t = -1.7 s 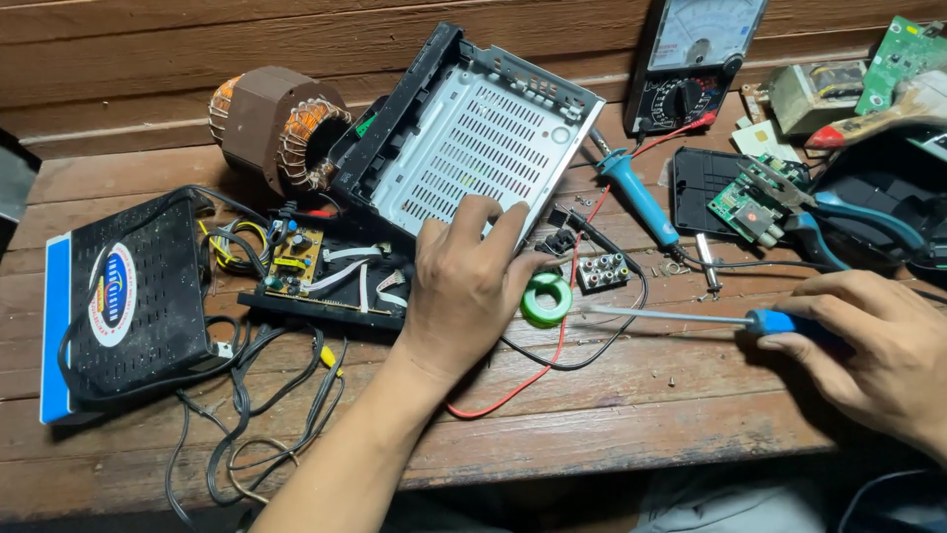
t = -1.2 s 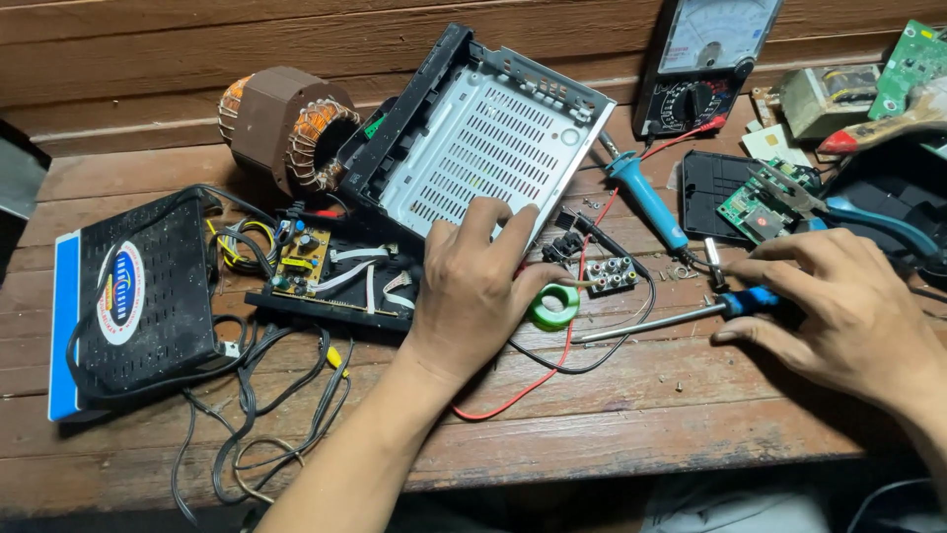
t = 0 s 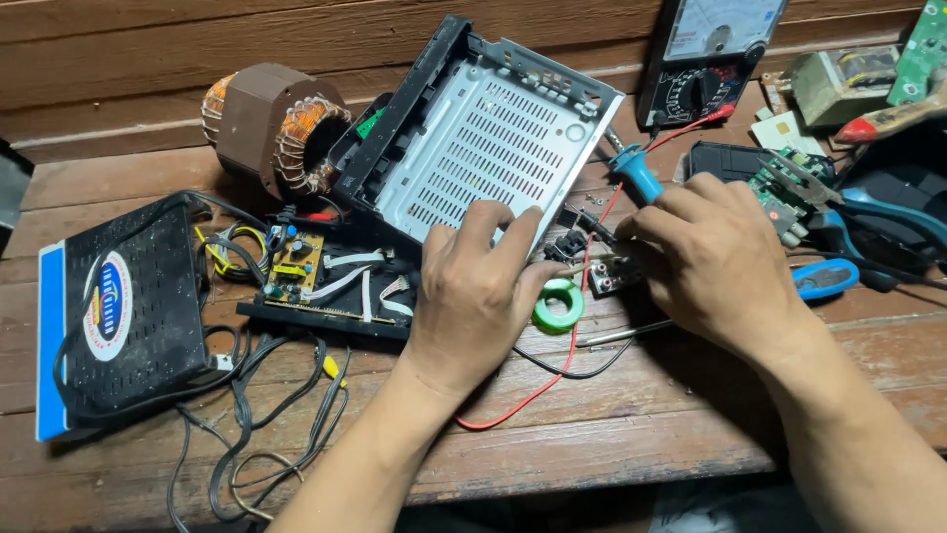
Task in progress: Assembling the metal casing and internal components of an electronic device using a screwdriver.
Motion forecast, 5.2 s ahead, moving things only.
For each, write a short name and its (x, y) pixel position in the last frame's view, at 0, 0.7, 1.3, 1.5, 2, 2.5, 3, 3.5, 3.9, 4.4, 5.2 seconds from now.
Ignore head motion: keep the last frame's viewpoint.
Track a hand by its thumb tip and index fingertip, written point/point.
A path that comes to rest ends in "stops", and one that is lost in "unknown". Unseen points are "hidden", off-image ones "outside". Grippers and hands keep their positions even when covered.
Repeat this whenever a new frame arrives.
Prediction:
vented metal casing with black front panel: (481, 145) (487, 144) (493, 151) (492, 150) (496, 151) (497, 151) (495, 151) (517, 157) (519, 165) (513, 169) (530, 163)
six-socket RCA jack block: (611, 275) (611, 275) (611, 275) (611, 275) (612, 275) (652, 204) (668, 257) (650, 266) (686, 261) (678, 192) (741, 179)
small black terminal connector: hidden hidden hidden hidden hidden (579, 238) (590, 269) (611, 264) (652, 268) (644, 286) (644, 286)
left hand: (562, 267)/(536, 218) (558, 267)/(547, 217) (557, 265)/(541, 236) (559, 260)/(541, 232) (571, 253)/(541, 223) (554, 249)/(559, 231) (566, 276)/(589, 284) (568, 278)/(595, 279) (591, 271)/(519, 283) (582, 266)/(518, 282) (471, 238)/(386, 176)
right hand: (625, 248)/(631, 239) (678, 237)/(658, 233) (621, 249)/(619, 220) (612, 276)/(622, 234) (616, 293)/(620, 258) (656, 230)/(638, 165) (676, 244)/(617, 218) (600, 290)/(590, 236) (646, 309)/(648, 233) (626, 182)/(646, 166) (701, 145)/(696, 152)

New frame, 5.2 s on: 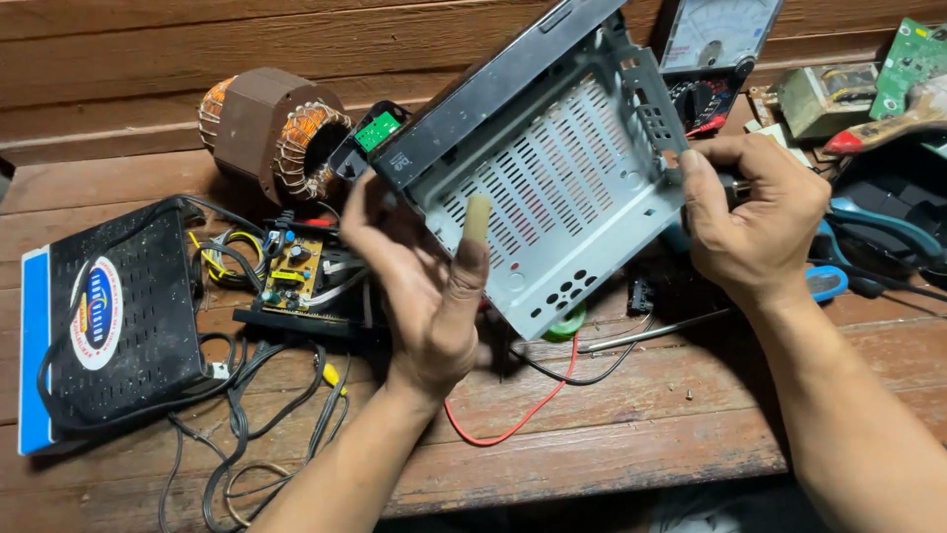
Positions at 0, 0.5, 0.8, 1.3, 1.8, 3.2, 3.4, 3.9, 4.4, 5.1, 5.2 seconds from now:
vented metal casing with black front panel: (533, 170) (562, 191) (544, 185) (515, 176) (513, 174) (532, 185) (533, 187) (536, 187) (541, 188) (522, 183) (512, 184)
six-socket RCA jack block: (735, 188) (738, 174) (732, 174) (650, 229) (632, 254) (649, 219) (653, 223) (570, 271) (554, 281) (566, 278) (568, 280)
left hand: (477, 244)/(390, 181) (568, 339)/(586, 333) (578, 332)/(603, 280) (555, 318)/(552, 261) (552, 309)/(553, 252) (556, 311)/(567, 267) (555, 314)/(563, 266) (567, 312)/(561, 254) (560, 333)/(547, 266) (520, 338)/(535, 298) (490, 335)/(496, 323)
right hand: (696, 154)/(692, 161) (701, 143)/(699, 147) (698, 141)/(708, 132) (635, 268)/(657, 168) (618, 306)/(619, 226) (690, 206)/(673, 196) (682, 227)/(682, 180) (595, 305)/(583, 279) (576, 318)/(565, 295) (615, 275)/(612, 219) (631, 266)/(616, 205)

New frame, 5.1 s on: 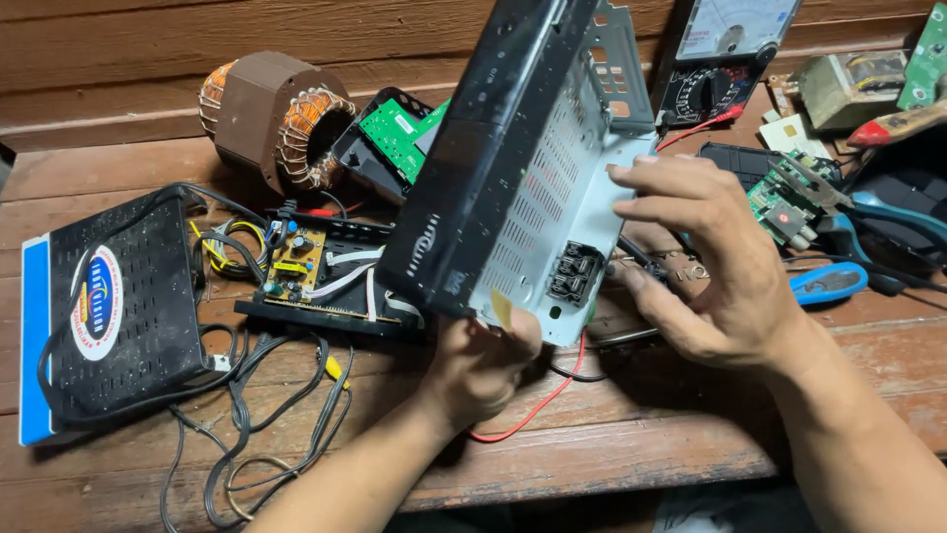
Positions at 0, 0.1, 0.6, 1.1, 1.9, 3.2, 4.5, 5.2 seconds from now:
vented metal casing with black front panel: (530, 175) (520, 176) (525, 174) (568, 150) (551, 143) (484, 131) (493, 140) (496, 144)
six-socket RCA jack block: (574, 274) (576, 275) (571, 295) (599, 278) (537, 250) (508, 226) (514, 232) (529, 237)
left hand: (526, 334)/(541, 294) (494, 330)/(501, 318) (448, 251)/(460, 193) (624, 353)/(607, 240) (535, 268)/(523, 231) (493, 257)/(493, 213) (500, 258)/(501, 218) (511, 265)/(506, 216)
right hand: (626, 272)/(624, 213) (643, 263)/(629, 199) (665, 243)/(641, 231) (677, 249)/(665, 222) (704, 188)/(775, 94) (699, 266)/(705, 249) (677, 283)/(682, 271) (672, 276)/(677, 255)

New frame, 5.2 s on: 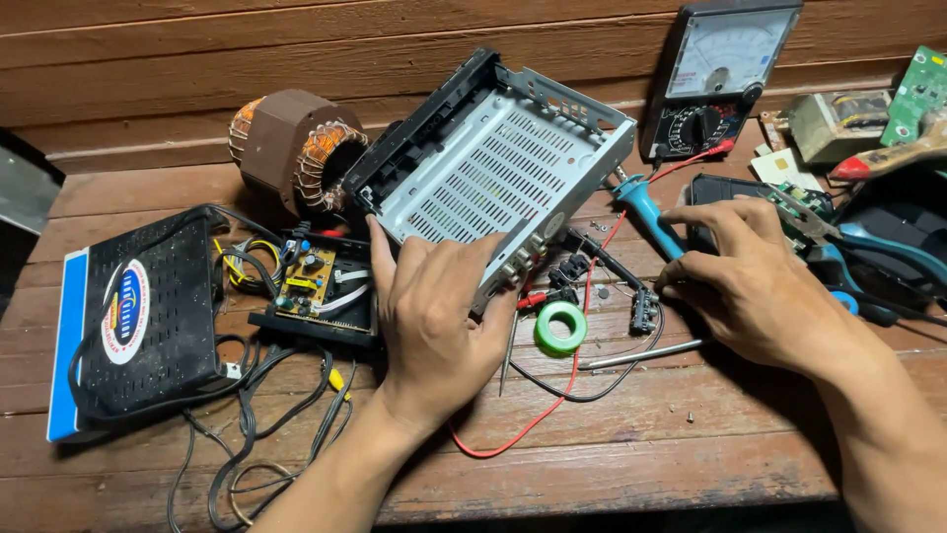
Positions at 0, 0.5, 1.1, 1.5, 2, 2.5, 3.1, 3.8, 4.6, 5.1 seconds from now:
vented metal casing with black front panel: (491, 175) (488, 172) (496, 178) (497, 178) (498, 177) (477, 145) (602, 149) (562, 180) (557, 230) (530, 238)
six-socket RCA jack block: (521, 261) (513, 259) (515, 262) (515, 261) (505, 260) (477, 229) (551, 204) (550, 218) (560, 263) (540, 256)
small metal screw: hidden hidden hidden hidden hidden hidden (770, 176) (582, 206) (554, 258) (525, 254)
left hand: (504, 286)/(499, 241) (503, 285)/(495, 239) (499, 285)/(502, 247) (499, 286)/(499, 247) (499, 284)/(496, 244) (500, 255)/(455, 217) (581, 244)/(562, 219) (564, 269)/(546, 242) (574, 308)/(576, 257) (564, 292)/(534, 296)
right hand: (664, 302)/(670, 281) (664, 292)/(673, 281) (708, 285)/(707, 269) (659, 304)/(668, 295) (665, 293)/(668, 280) (703, 260)/(697, 252) (793, 180)/(780, 171) (596, 198)/(584, 204) (574, 246)/(570, 251) (542, 256)/(545, 248)

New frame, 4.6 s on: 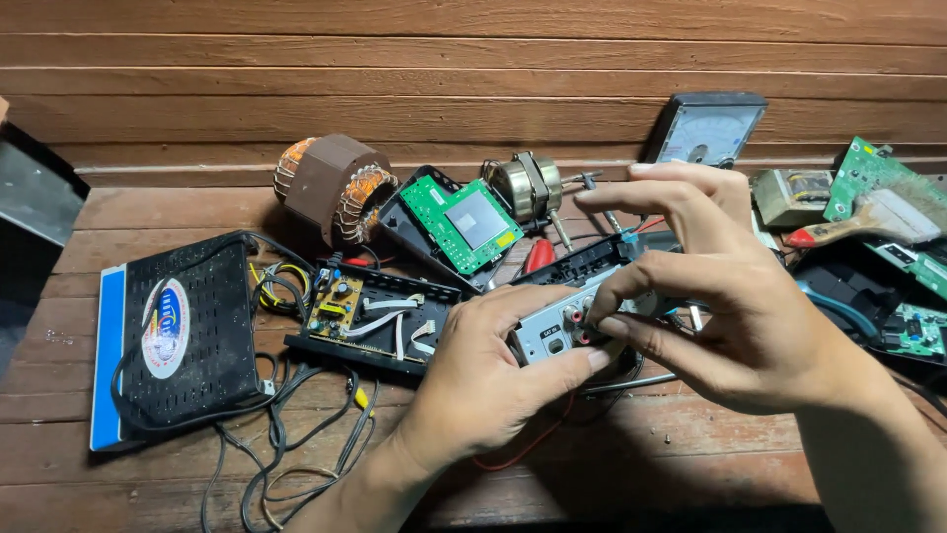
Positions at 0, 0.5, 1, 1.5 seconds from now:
blue-handled screwdriver: (666, 378) (666, 378) (666, 378) (695, 369)
vented metal casing with black front panel: (584, 293) (564, 299) (596, 272) (603, 263)
six-socket RCA jack block: (586, 320) (571, 314) (566, 296) (563, 289)
small metal screw: (590, 323) (567, 317) (552, 304) (550, 298)
left hand: (597, 356)/(598, 315) (590, 343)/(565, 345) (585, 330)/(567, 331) (585, 326)/(585, 300)
right hand: (607, 316)/(601, 317) (581, 321)/(582, 313) (632, 290)/(623, 266) (743, 384)/(736, 329)

